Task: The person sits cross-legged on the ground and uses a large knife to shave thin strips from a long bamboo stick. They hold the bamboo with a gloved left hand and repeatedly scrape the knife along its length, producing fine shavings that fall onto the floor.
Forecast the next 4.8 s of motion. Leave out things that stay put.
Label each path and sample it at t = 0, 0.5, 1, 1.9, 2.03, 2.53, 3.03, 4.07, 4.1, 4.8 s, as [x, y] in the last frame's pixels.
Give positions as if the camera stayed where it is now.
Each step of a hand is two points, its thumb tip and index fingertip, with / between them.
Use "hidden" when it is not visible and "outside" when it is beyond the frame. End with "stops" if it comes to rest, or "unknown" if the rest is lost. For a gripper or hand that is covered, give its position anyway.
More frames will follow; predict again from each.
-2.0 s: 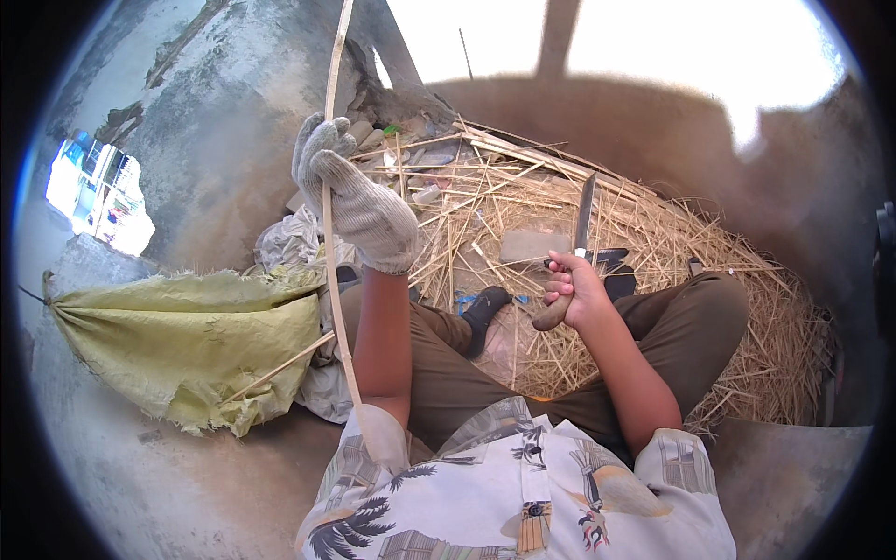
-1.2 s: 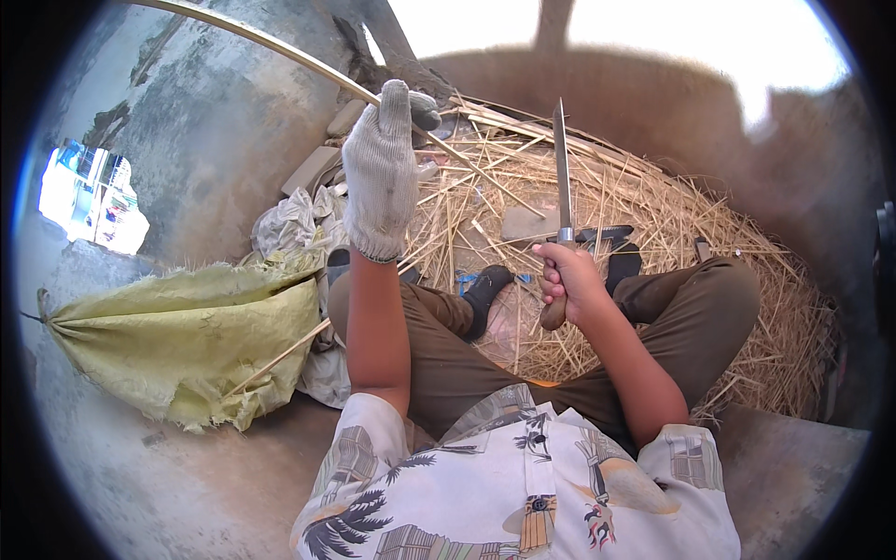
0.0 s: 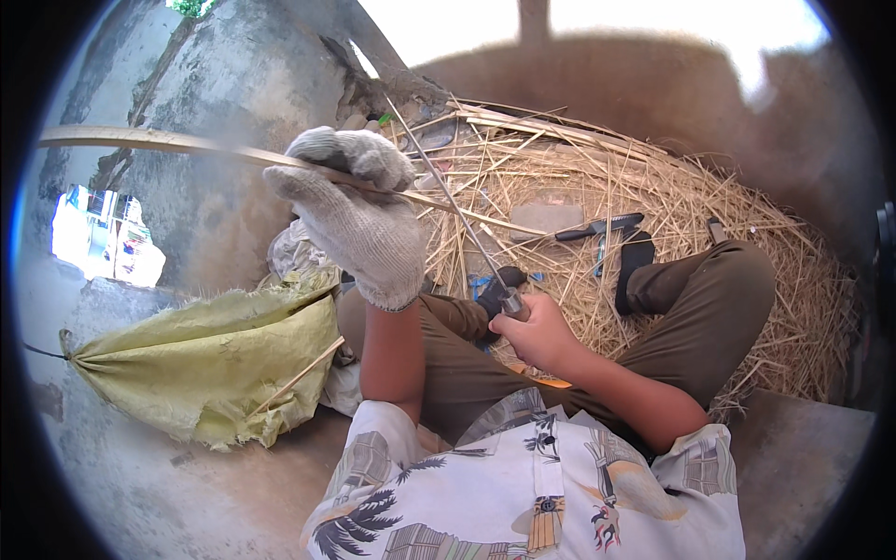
long bamboo strip: [319, 169] [289, 206] [283, 210] [282, 203] [286, 193] [261, 185] [262, 192] [256, 193] [257, 193] [254, 222]
large knife with wooden handle: [469, 231] [441, 258] [446, 247] [478, 194] [473, 273] [478, 236] [493, 228] [477, 222] [478, 222] [494, 240]
left hand: [254, 185]/[334, 168] [218, 215]/[294, 206] [219, 223]/[291, 205] [228, 206]/[292, 192] [240, 207]/[295, 195] [209, 202]/[278, 175] [208, 212]/[288, 204] [213, 217]/[289, 205] [213, 217]/[289, 204] [211, 237]/[289, 218]
right hand: [493, 324]/[495, 333] [487, 340]/[496, 344] [487, 337]/[498, 343] [497, 329]/[501, 326] [493, 328]/[499, 329] [502, 337]/[522, 332] [515, 340]/[536, 333] [516, 381]/[540, 362] [516, 380]/[541, 361] [506, 316]/[516, 327]

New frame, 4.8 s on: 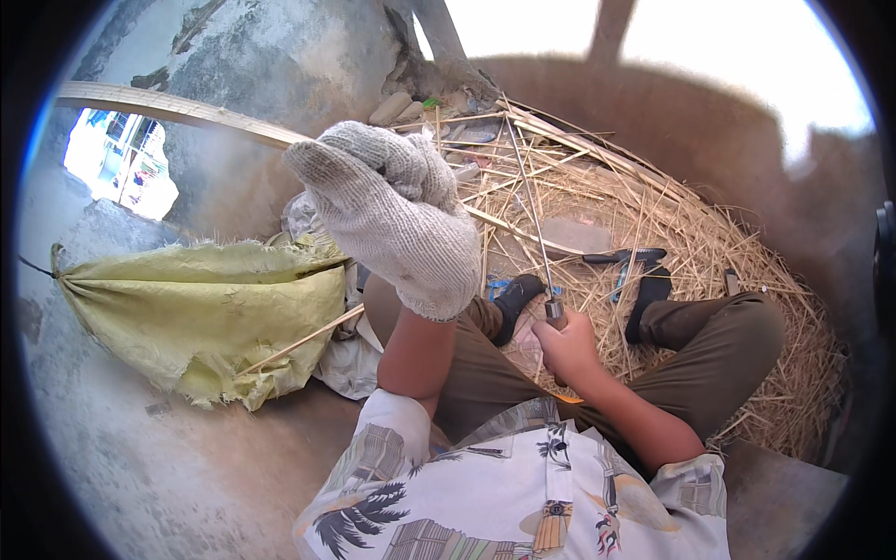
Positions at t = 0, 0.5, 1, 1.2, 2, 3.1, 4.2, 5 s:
long bamboo strip: [350, 160] [344, 155] [355, 145] [343, 160] [345, 222] [382, 153] [382, 129] [370, 133]
large knife with wooden handle: [540, 245] [521, 267] [508, 242] [515, 231] [547, 225] [544, 224] [559, 225] [609, 209]
left hand: [292, 162]/[389, 167] [285, 167]/[382, 170] [290, 165]/[387, 169] [284, 162]/[380, 171] [252, 251]/[367, 229] [340, 175]/[436, 182] [347, 141]/[435, 166] [337, 147]/[428, 169]
right hand: [536, 322]/[543, 335] [528, 330]/[535, 340] [530, 331]/[537, 339] [532, 333]/[538, 340] [539, 320]/[545, 330] [540, 302]/[543, 313] [543, 292]/[560, 311] [561, 285]/[575, 304]

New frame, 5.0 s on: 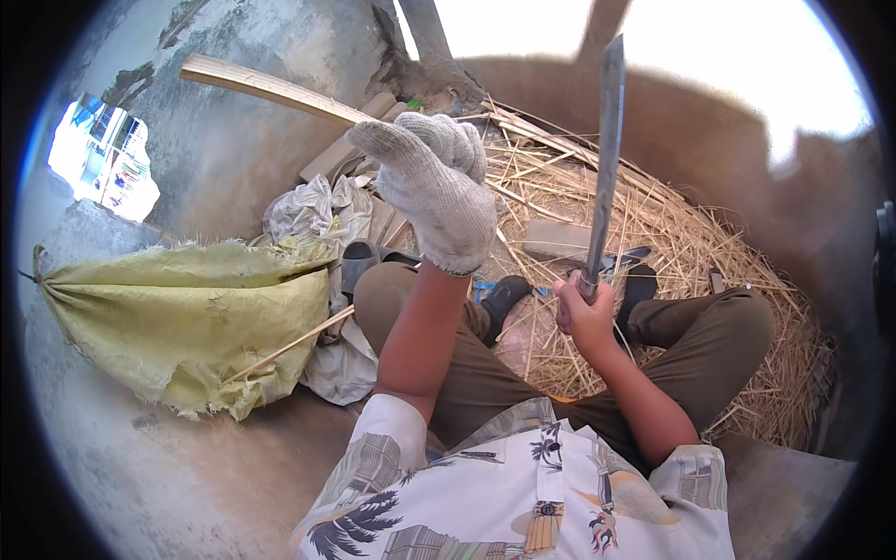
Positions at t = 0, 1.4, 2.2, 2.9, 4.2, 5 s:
long bamboo strip: [375, 126] [374, 131] [394, 108] [362, 171] [401, 132] [396, 140]
large knife with wooden handle: [602, 210] [556, 243] [559, 211] [519, 226] [542, 220] [545, 204]
left hand: [341, 139]/[433, 166] [339, 145]/[436, 170] [362, 111]/[436, 157] [236, 187]/[363, 187] [315, 116]/[424, 169] [329, 129]/[434, 176]
right hand: [555, 285]/[569, 304] [543, 297]/[553, 312] [541, 296]/[549, 311] [529, 314]/[535, 327] [541, 308]/[551, 324] [548, 312]/[556, 327]

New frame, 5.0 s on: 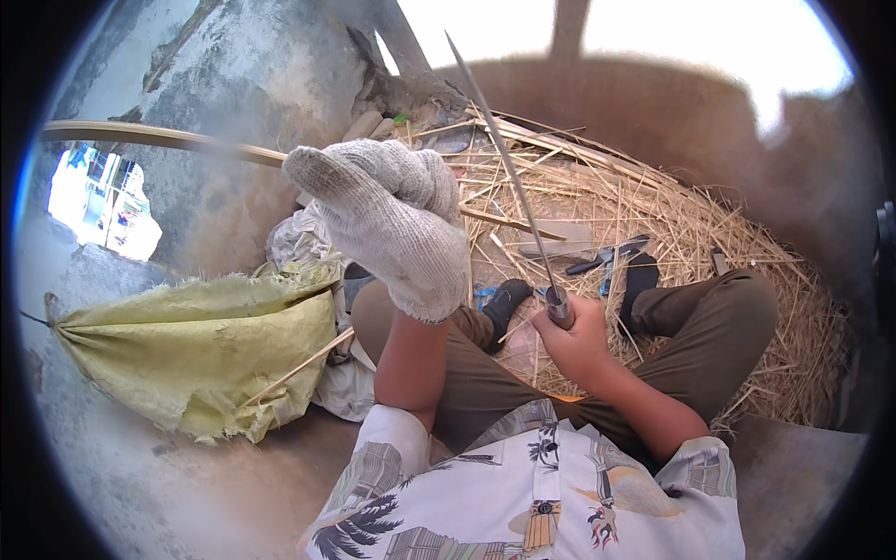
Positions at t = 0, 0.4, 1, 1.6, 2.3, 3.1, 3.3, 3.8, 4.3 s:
long bamboo strip: [343, 175] [336, 182] [329, 174] [328, 170] [323, 167] [331, 173] [340, 179] [350, 168] [355, 145]
large knife with wooden handle: [525, 207] [513, 225] [593, 200] [531, 227] [521, 235] [521, 231] [515, 230] [547, 253] [552, 243]
left hand: [281, 176]/[387, 202] [271, 188]/[382, 208] [285, 175]/[390, 204] [287, 168]/[383, 187] [268, 170]/[365, 190] [252, 181]/[350, 198] [260, 182]/[360, 204] [275, 189]/[384, 209] [299, 147]/[387, 169]
right hand: [538, 315]/[548, 329] [528, 320]/[534, 331] [545, 308]/[559, 326] [538, 331]/[563, 336] [525, 318]/[539, 325] [525, 301]/[532, 312] [525, 301]/[533, 313] [547, 300]/[553, 306] [542, 291]/[549, 298]

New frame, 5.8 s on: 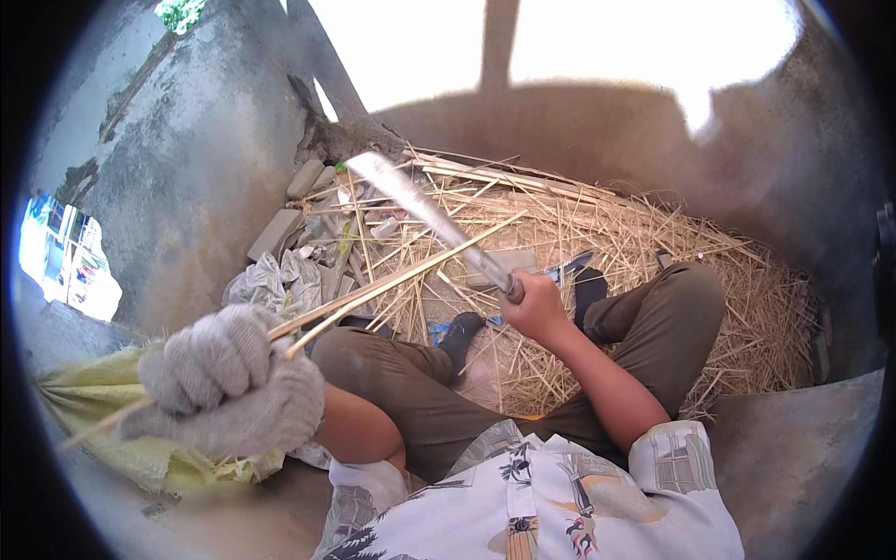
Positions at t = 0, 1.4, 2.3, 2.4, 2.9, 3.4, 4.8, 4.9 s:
long bamboo strip: [294, 323] [321, 178] [324, 194] [318, 194] [314, 198] [297, 204] [289, 222] [290, 224]
large knife with wooden handle: [462, 245] [501, 253] [455, 265] [466, 253] [447, 268] [430, 234] [445, 276] [437, 279]
left hand: [128, 435]/[200, 418] [327, 204]/[392, 201] [314, 190]/[363, 223] [299, 193]/[352, 221] [299, 197]/[356, 216] [274, 207]/[333, 222] [234, 228]/[311, 241] [237, 229]/[314, 242]
right hand: [502, 293]/[512, 296] [499, 311]/[506, 321] [479, 342]/[488, 354] [484, 334]/[493, 347] [474, 343]/[485, 358] [479, 353]/[492, 363] [478, 352]/[486, 360] [476, 351]/[485, 359]

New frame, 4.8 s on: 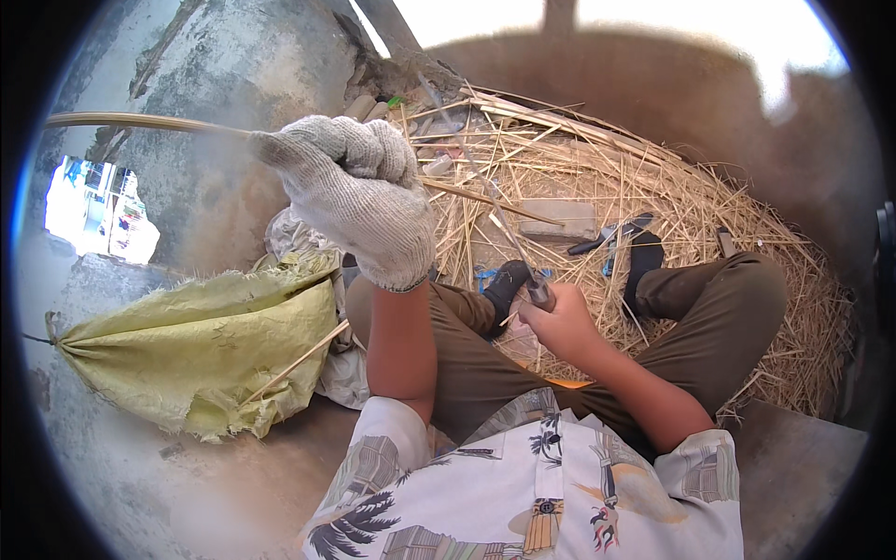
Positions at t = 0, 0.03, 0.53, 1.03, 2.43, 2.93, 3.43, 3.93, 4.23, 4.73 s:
long bamboo strip: [319, 150] [319, 152] [319, 146] [309, 147] [295, 164] [297, 159] [297, 159] [300, 160] [300, 156] [311, 156]
large knife with wooden handle: [500, 221] [491, 224] [516, 223] [512, 226] [515, 229] [495, 222] [512, 222] [509, 226] [524, 222] [535, 236]
left hand: [252, 158]/[346, 171] [254, 158]/[349, 172] [254, 158]/[343, 174] [252, 156]/[339, 173] [240, 176]/[350, 181] [255, 162]/[360, 179] [252, 168]/[356, 175] [249, 163]/[349, 173] [252, 169]/[357, 171] [253, 157]/[348, 174]
right hand: [525, 308]/[533, 318] [524, 307]/[532, 317] [529, 319]/[536, 328] [529, 308]/[536, 320] [528, 303]/[534, 314] [522, 307]/[535, 314] [526, 313]/[547, 324] [520, 304]/[532, 316] [529, 309]/[545, 319] [541, 282]/[551, 294]

